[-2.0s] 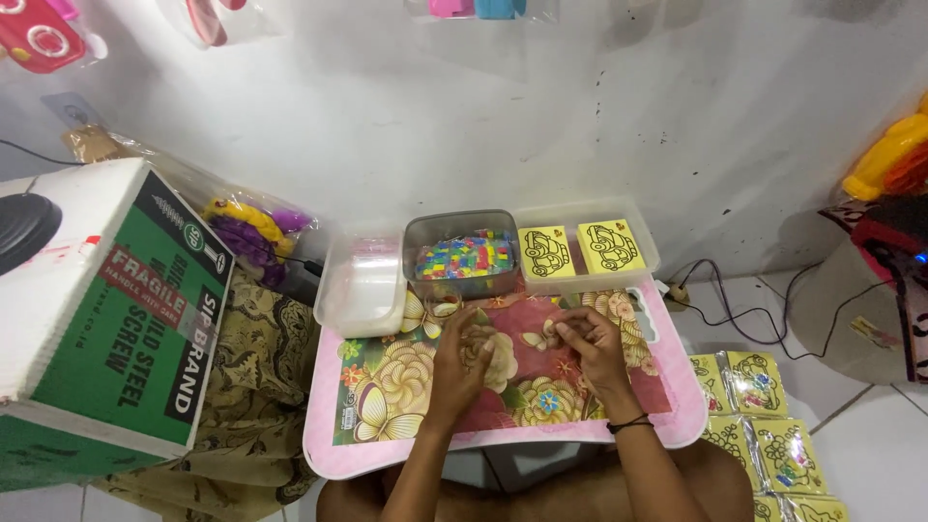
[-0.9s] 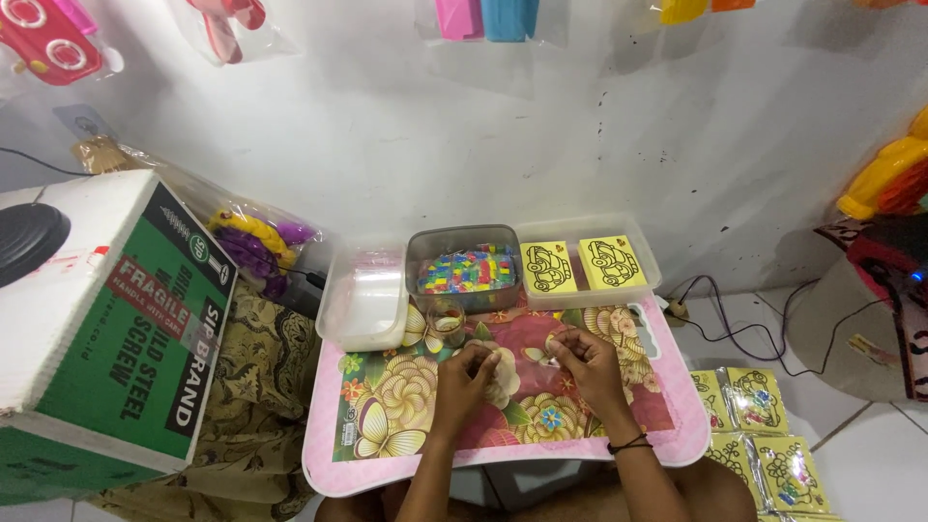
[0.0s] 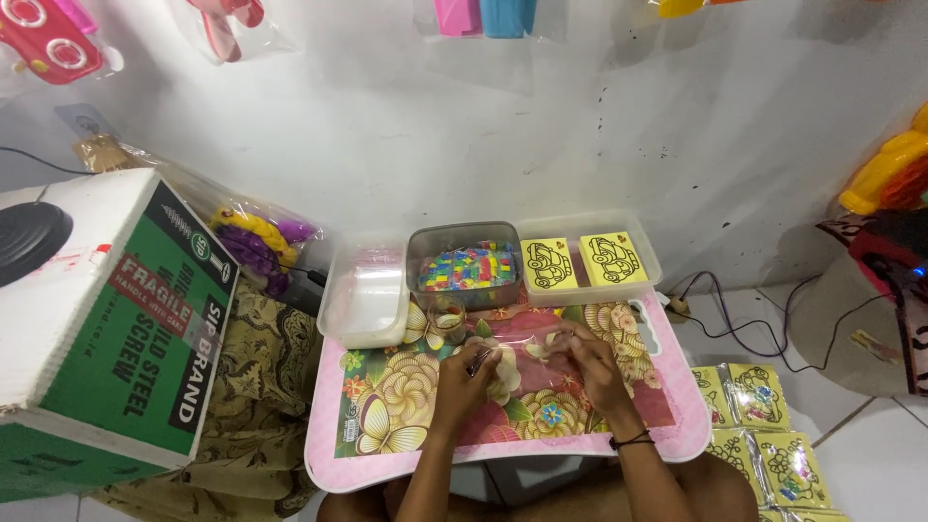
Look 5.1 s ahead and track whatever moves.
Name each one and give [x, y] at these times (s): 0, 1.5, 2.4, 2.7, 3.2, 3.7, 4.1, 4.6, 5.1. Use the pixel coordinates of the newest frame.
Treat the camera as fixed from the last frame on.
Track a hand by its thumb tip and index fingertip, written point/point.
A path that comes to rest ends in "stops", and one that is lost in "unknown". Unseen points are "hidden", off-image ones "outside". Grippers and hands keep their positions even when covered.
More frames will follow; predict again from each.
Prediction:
yellow card with car drawing: [612, 258] [612, 258] [612, 258] [620, 239] [617, 283] [588, 327] [598, 325] [584, 332] [557, 341]
right hand: [571, 340]/[539, 357] [611, 312]/[607, 310] [587, 268]/[595, 271] [573, 247]/[599, 273] [647, 290]/[628, 270] [594, 343]/[632, 305] [608, 339]/[640, 313] [607, 339]/[630, 310] [587, 336]/[595, 313]

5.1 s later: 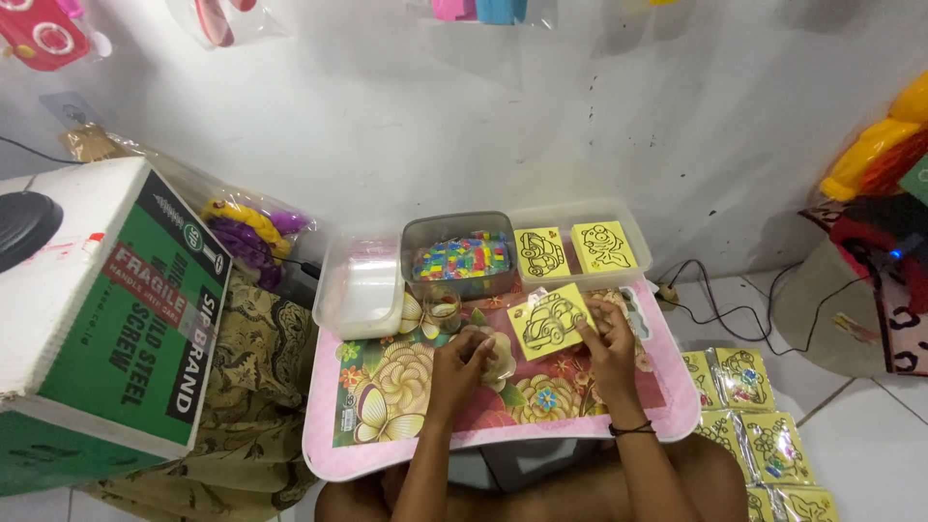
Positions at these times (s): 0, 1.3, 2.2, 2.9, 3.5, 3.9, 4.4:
clear plastic bag: [525, 336] [526, 333] [522, 344] stops
yellow card with car drawing: [551, 320] [535, 329] [525, 342] [499, 352] stops
left hand: [493, 340]/[496, 347] [499, 343]/[495, 337] [498, 350]/[490, 332] stops
right hand: [578, 321]/[586, 299] [570, 331]/[572, 311] [557, 335]/[563, 328] [544, 352]/[537, 336] [546, 351]/[537, 343] [557, 340]/[553, 348] [593, 324]/[583, 314]

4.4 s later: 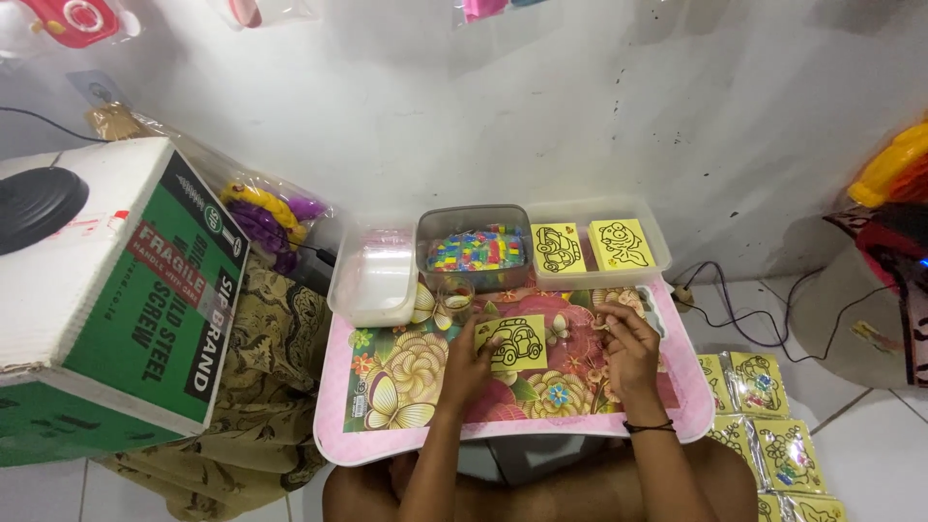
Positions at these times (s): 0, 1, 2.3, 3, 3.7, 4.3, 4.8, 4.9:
bunch of small colorful packets: hidden [443, 249] [543, 262] [603, 311] [605, 314] [601, 314] [592, 324] [587, 326]
right hand: [609, 320]/[599, 309] [441, 248]/[469, 271] [540, 268]/[540, 264] [589, 310]/[592, 299] [595, 309]/[609, 289] [585, 314]/[594, 294] [572, 338]/[590, 323] [569, 339]/[591, 331]

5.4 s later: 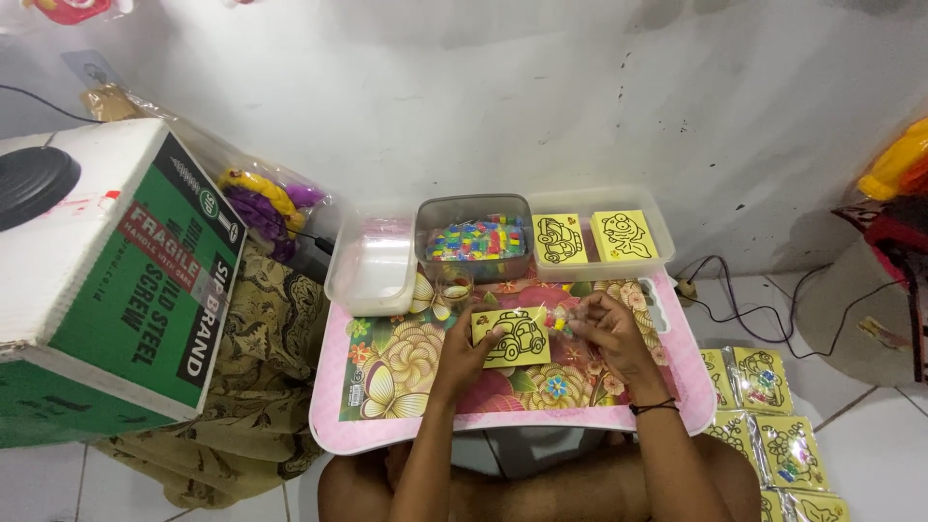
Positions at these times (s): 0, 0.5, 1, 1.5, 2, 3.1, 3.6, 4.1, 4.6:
clear plastic bag: [528, 335] [529, 337] [532, 338] [534, 347] [538, 357] stops
yellow card with car drawing: [510, 338] [510, 338] [513, 339] [520, 346] [525, 354] stops
bunch of small colorful packets: [558, 320] [549, 331] [546, 335] [536, 334] [533, 345] [532, 343] [523, 341] stops
left hand: [503, 330]/[502, 311] [501, 330]/[500, 310] [505, 332]/[504, 310] [513, 340]/[513, 310] [524, 347]/[518, 316] [520, 340]/[518, 324] [523, 343]/[522, 332] [513, 331]/[517, 338] [521, 340]/[520, 334]
right hand: [573, 321]/[578, 310] [566, 334]/[572, 308] [561, 333]/[570, 305] [550, 337]/[551, 313] [537, 354]/[558, 347] [544, 343]/[546, 333] stops

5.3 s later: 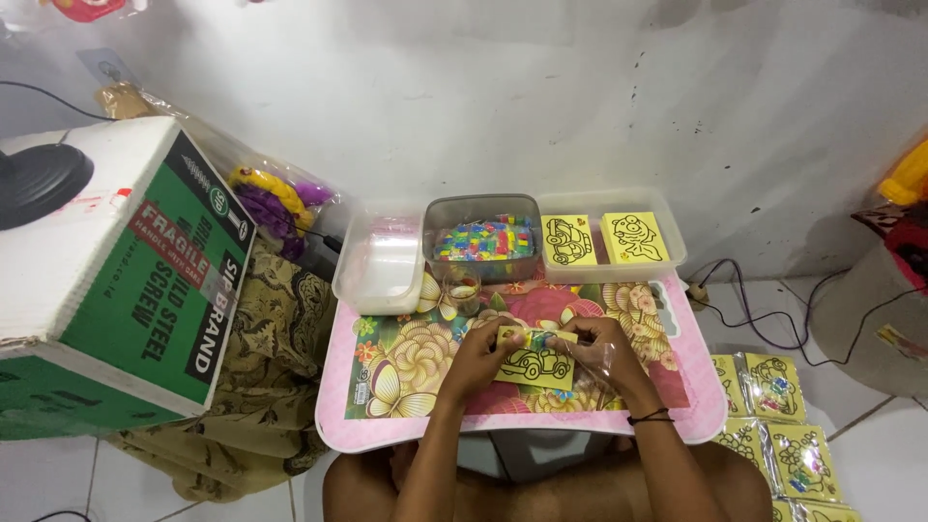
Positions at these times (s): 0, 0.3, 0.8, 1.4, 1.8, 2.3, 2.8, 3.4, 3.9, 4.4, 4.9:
clear plastic bag: [548, 360] [548, 359] [549, 358] [540, 338] [537, 341] [529, 344] [531, 347] stops
yellow card with car drawing: [535, 358] [535, 357] [536, 357] [523, 341] [523, 344] stops
bunch of small colorful packets: [526, 339] [524, 338] [523, 337] [508, 322] stops
thin wooden stick: hidden hidden hidden hidden hidden hidden hidden [636, 286] [652, 302] [644, 314] [636, 324]
left hand: [525, 336]/[528, 336] [526, 340]/[528, 332] [525, 342]/[525, 334] [501, 325]/[502, 322] [508, 331]/[505, 328] stops
right hand: [550, 344]/[554, 344] [548, 342]/[560, 350] [549, 338]/[565, 344] [606, 304]/[595, 308] [583, 274]/[586, 257] [479, 302]/[476, 298] [475, 290]/[469, 289] [627, 298]/[626, 294] [642, 322]/[640, 320] [660, 356]/[653, 355] [631, 334]/[629, 326]

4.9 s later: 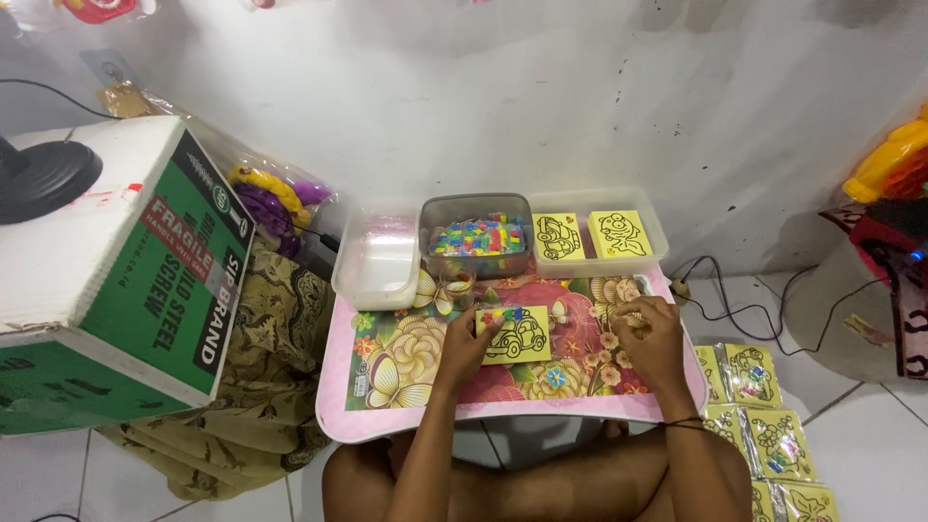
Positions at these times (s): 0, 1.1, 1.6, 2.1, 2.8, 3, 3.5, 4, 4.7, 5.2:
clear plastic bag: [532, 334] [528, 336] [524, 334] [521, 324] [522, 324] [522, 326] [523, 317] [539, 329] [529, 339] [527, 345]
yellow card with car drawing: [513, 335] [511, 337] [510, 334] [506, 329] [506, 328] [508, 329] [509, 321] [536, 341] [531, 351] [527, 356]
bunch of small colorful packets: [505, 316] [501, 318] [496, 315] [494, 310] [495, 311] [495, 311] [496, 306] [533, 366] [534, 376] [528, 380]
thin wooden stick: [625, 315] [572, 329] [539, 330] hidden hidden hidden hidden hidden hidden hidden
left hand: [502, 320]/[501, 323] [503, 317]/[498, 320] [497, 313]/[496, 314] [503, 322]/[492, 309] [503, 319]/[493, 306] [504, 319]/[494, 306] [505, 318]/[495, 306] [514, 332]/[514, 319] [499, 316]/[508, 319] [499, 315]/[507, 321]
right hand: [620, 324]/[618, 316] [577, 334]/[576, 324] [533, 335]/[530, 325] [568, 311]/[575, 292] [557, 326]/[539, 315] [548, 334]/[534, 311] [547, 334]/[573, 284] [566, 313]/[595, 276] [551, 334]/[567, 284] [552, 330]/[547, 309]

